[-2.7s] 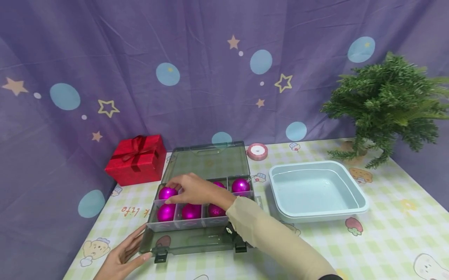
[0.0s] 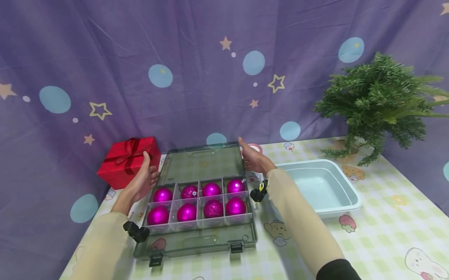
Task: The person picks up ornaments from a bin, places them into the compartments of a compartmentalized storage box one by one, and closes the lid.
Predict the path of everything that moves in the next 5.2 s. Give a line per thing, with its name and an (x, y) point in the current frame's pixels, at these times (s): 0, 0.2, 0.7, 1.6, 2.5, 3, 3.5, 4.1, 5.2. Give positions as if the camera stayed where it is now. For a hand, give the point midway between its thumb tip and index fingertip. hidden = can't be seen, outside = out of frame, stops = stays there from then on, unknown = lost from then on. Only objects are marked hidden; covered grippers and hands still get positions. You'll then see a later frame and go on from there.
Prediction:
left hand: (145, 160) (145, 159) (145, 157) (130, 156) (120, 166) (123, 185) (123, 207) (134, 226) (138, 230)
right hand: (235, 147) (234, 148) (232, 145) (239, 138) (245, 150) (246, 167) (244, 187) (243, 210) (241, 219)

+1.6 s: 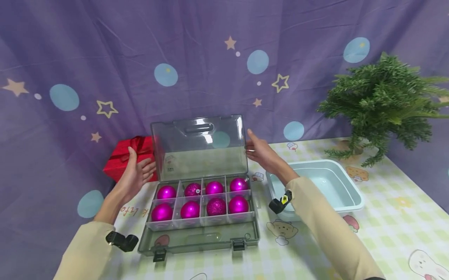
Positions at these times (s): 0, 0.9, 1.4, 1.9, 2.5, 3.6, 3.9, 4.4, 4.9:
translucent gray storage box with hinged lid: (202, 202) (201, 205) (201, 208) (200, 211) stops
left hand: (135, 153) (125, 163) (128, 181) (128, 203) (139, 222) (142, 226) (142, 225) (144, 228) (147, 232)
right hand: (242, 138) (248, 149) (250, 166) (247, 185) (245, 208) (244, 217) (243, 218) (241, 224) (240, 225)

